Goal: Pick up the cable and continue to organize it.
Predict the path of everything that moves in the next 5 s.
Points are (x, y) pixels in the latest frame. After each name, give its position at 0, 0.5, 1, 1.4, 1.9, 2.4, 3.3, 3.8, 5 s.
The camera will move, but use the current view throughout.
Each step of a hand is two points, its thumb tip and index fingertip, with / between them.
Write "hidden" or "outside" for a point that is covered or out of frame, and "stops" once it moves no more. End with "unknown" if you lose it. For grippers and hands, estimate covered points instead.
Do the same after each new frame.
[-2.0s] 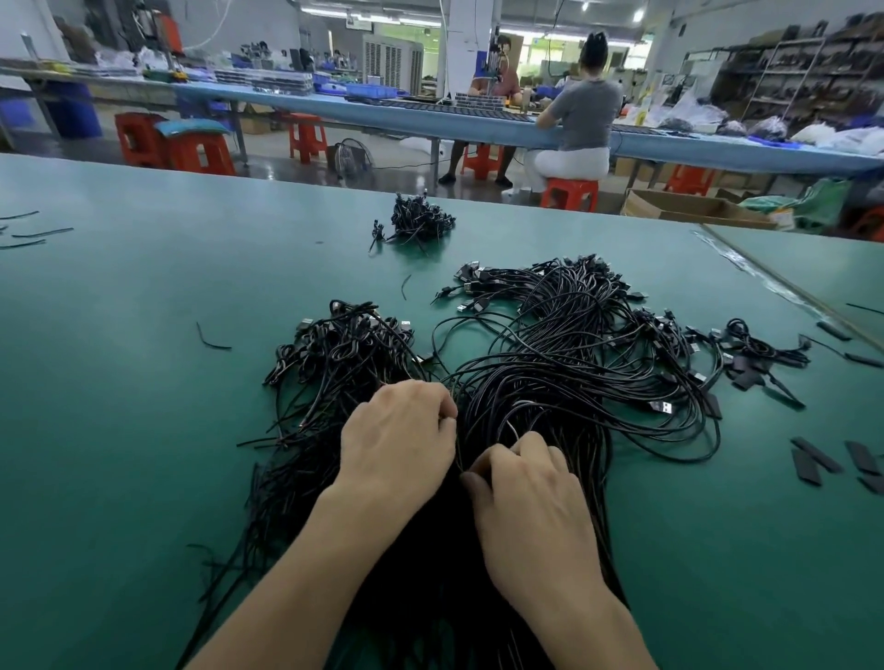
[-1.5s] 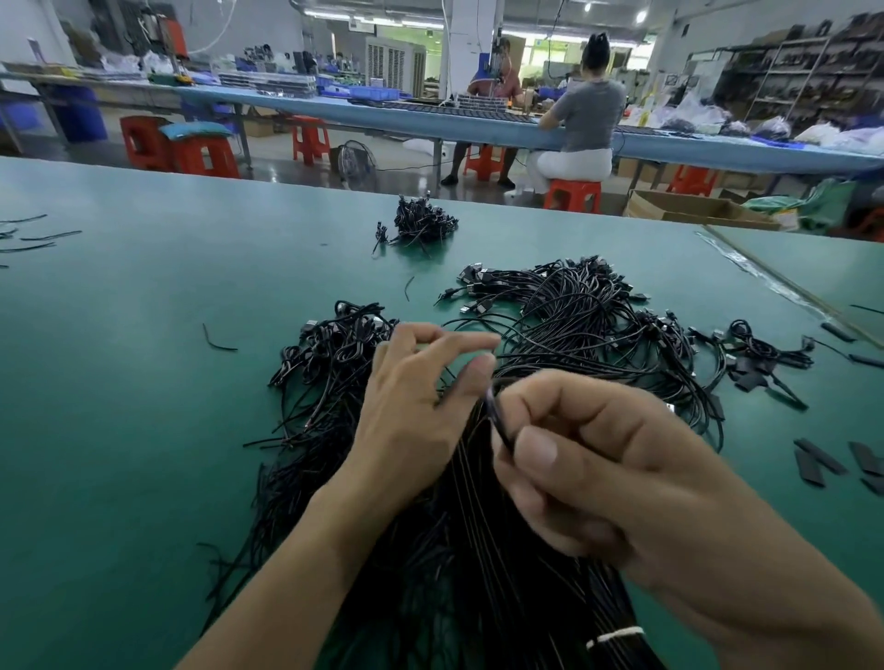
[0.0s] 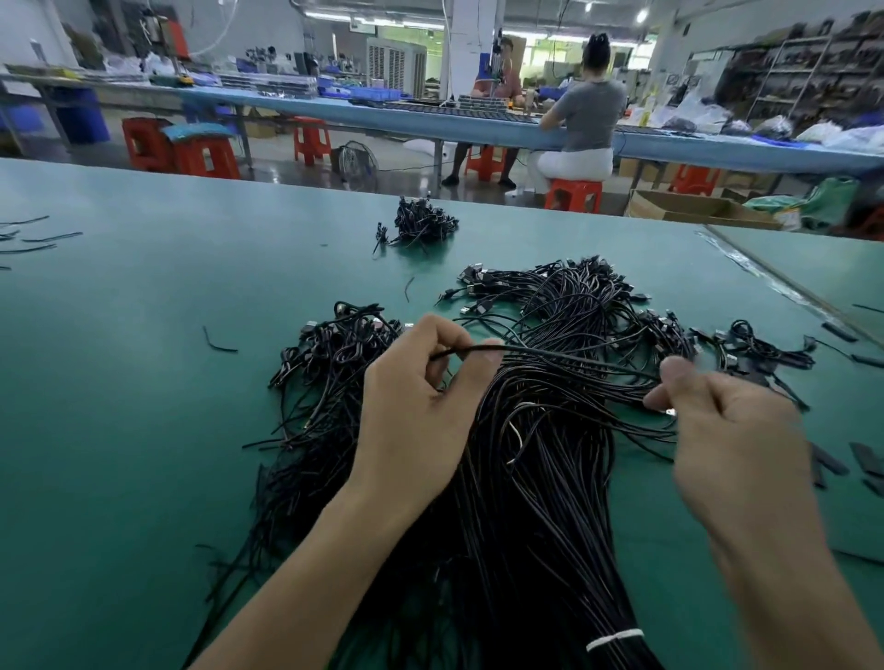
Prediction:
black USB cable: (552, 356) (520, 374) (580, 374) (486, 460) (515, 455) (474, 451) (473, 414) (526, 445) (500, 420)
left hand: (497, 337)/(480, 364) (504, 355)/(495, 358) (545, 381)/(520, 474) (479, 317)/(541, 324) (550, 403)/(584, 458) (490, 321)/(553, 346) (474, 311)/(531, 327) (533, 397)/(552, 469) (496, 346)/(515, 420)
right hand: (668, 349)/(641, 412) (535, 369)/(510, 414) (659, 348)/(626, 371) (484, 455)/(474, 487) (543, 411)/(541, 427) (518, 396)/(502, 420) (503, 414)/(492, 440) (525, 428)/(548, 426) (510, 380)/(513, 379)

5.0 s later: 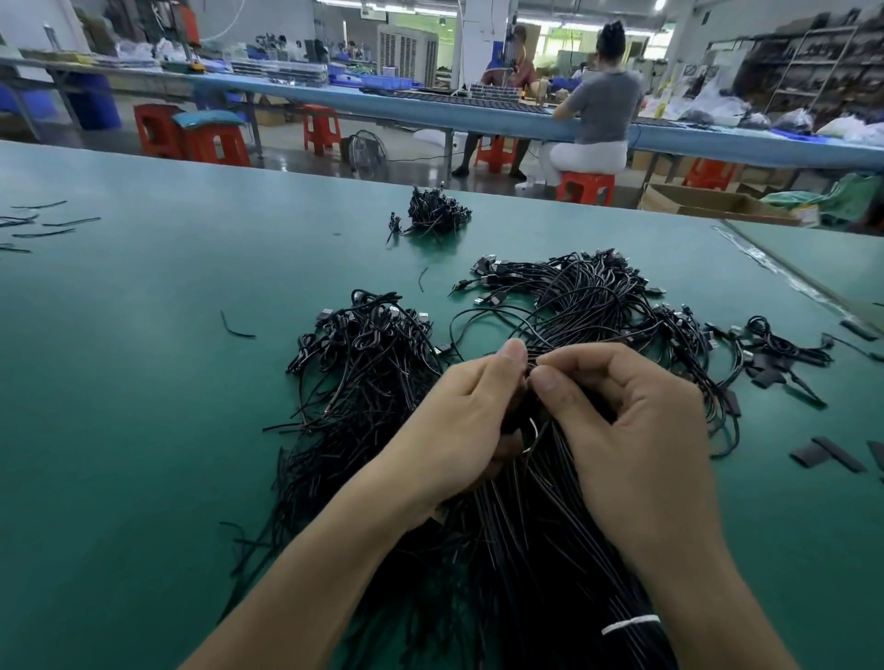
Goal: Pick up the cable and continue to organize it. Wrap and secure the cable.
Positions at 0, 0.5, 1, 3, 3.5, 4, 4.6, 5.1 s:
black USB cable: (522, 407) (465, 347) (450, 346) (571, 377) (583, 387) (557, 374) (500, 364) (507, 439)
black twist tie: hidden hidden hidden hidden (531, 352) (529, 368) (484, 382) (509, 404)
left hand: (519, 334)/(537, 408) (454, 307)/(454, 375) (482, 314)/(439, 394) (562, 326)/(545, 425) (572, 349)/(574, 373) (541, 338)/(550, 307) (483, 317)/(506, 410) (595, 498)/(552, 488)
right hand: (533, 368)/(537, 367) (438, 495)/(436, 453) (455, 494)/(423, 461) (584, 364)/(580, 356) (574, 359)/(558, 351) (560, 360)/(562, 364) (501, 399)/(489, 392) (522, 435)/(514, 429)

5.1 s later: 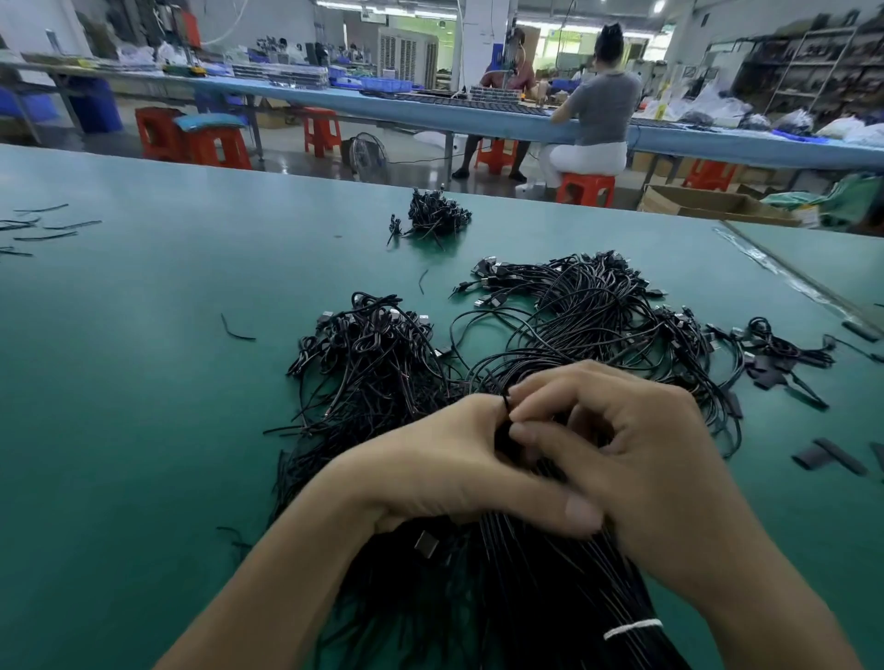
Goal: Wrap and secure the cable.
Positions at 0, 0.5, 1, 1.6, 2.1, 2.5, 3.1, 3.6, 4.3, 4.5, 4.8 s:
black USB cable: (507, 442) (501, 457) (512, 404) (561, 380) (555, 360) (540, 371) (535, 413) (535, 362) (534, 423) (551, 375) (543, 376)
black twist tie: (508, 407) hidden hidden hidden (556, 387) (553, 380) (543, 383) (534, 386) (537, 396) stops
left hand: (595, 501)/(552, 492) (536, 493)/(527, 487) (540, 450)/(534, 431) (543, 384)/(562, 365) (558, 404)/(544, 355) (545, 379)/(539, 380) (535, 333)/(525, 377) (559, 406)/(525, 386) (558, 399)/(522, 372) (568, 421)/(521, 393) (547, 430)/(536, 406)
right hand: (522, 438)/(513, 432) (496, 436)/(488, 441) (523, 404)/(523, 402) (551, 393)/(590, 387) (561, 374)/(612, 384) (553, 377)/(606, 389) (540, 398)/(599, 406) (534, 384)/(598, 398) (526, 397)/(589, 415) (551, 386)/(605, 403) (540, 397)/(606, 413)

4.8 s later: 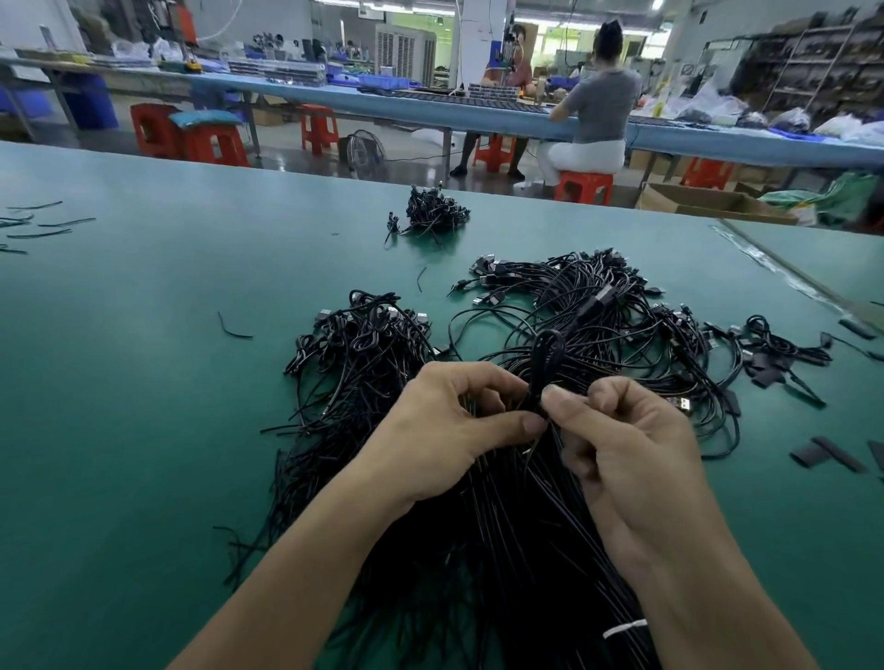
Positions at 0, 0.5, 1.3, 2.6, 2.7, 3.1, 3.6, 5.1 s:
black USB cable: (543, 373) (453, 301) hidden hidden hidden hidden hidden hidden
black USB cable: hidden hidden hidden (456, 396) (456, 384) (499, 344) (556, 374) (491, 398)
left hand: (547, 428)/(536, 403) (472, 337)/(452, 334) (510, 353)/(492, 369) (531, 397)/(556, 377) (479, 337)/(496, 369) (438, 265)/(429, 329) (561, 359)/(542, 412) (505, 296)/(574, 322)
right hand: (540, 395)/(607, 410) (544, 394)/(552, 401) (507, 432)/(504, 433) (474, 443)/(432, 466) (497, 417)/(459, 435) (621, 410)/(593, 400) (583, 358)/(556, 385) (526, 384)/(524, 429)

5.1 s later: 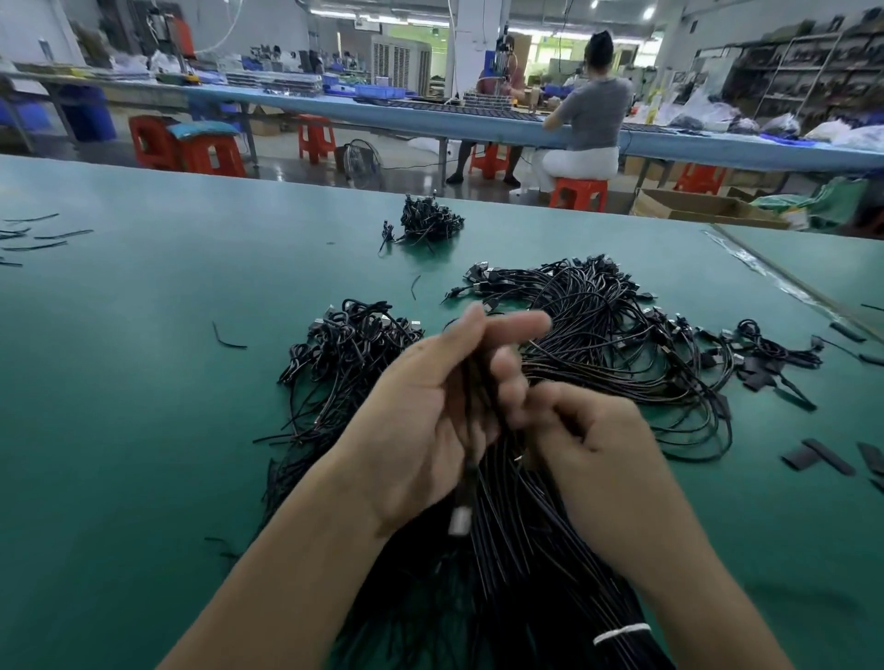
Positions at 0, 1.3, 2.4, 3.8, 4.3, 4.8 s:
black USB cable: (477, 407) (504, 439) (517, 478) (416, 336) (529, 382) (492, 366)
black twist tie: hidden hidden hidden hidden (523, 392) (477, 389)
left hand: (489, 308)/(556, 333) (531, 374)/(555, 439) (524, 363)/(559, 452) (394, 298)/(433, 373) (527, 335)/(501, 416) (482, 315)/(477, 398)
right hand: (512, 393)/(511, 437) (516, 441)/(515, 461) (518, 402)/(525, 415) (426, 464)/(426, 468) (525, 377)/(520, 377) (484, 406)/(473, 395)

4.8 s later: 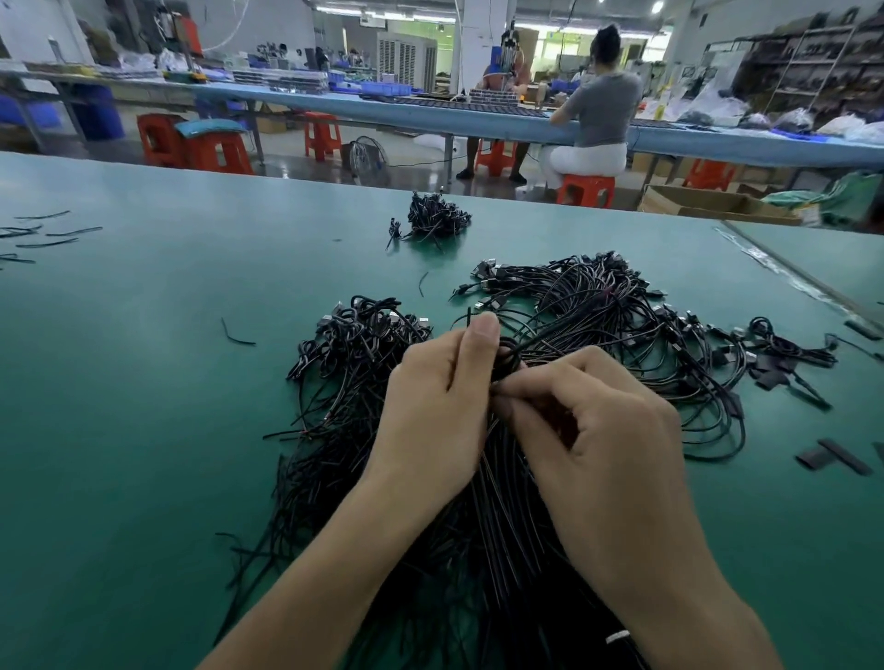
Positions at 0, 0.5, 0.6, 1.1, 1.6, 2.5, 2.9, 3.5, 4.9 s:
black USB cable: (504, 362) (519, 432) (537, 478) (519, 466) (511, 429) (559, 362) (550, 368) (502, 409) (528, 412)
black twist tie: (489, 385) (516, 411) (516, 411) (514, 410) (512, 409) (542, 399) (555, 394) (504, 408) (539, 412)
left hand: (494, 311)/(488, 395) (536, 349)/(546, 471) (595, 416)/(564, 495) (561, 514)/(525, 496) (547, 462)/(537, 459) (544, 366)/(564, 366) (549, 399)/(522, 349) (498, 374)/(525, 371) (534, 426)/(563, 399)
right hand: (495, 403)/(485, 392) (520, 424)/(516, 418) (529, 438)/(532, 428) (515, 448)/(511, 432) (516, 408)/(514, 421) (542, 388)/(530, 396) (551, 384)/(554, 406) (502, 401)/(485, 427) (541, 396)/(525, 421)

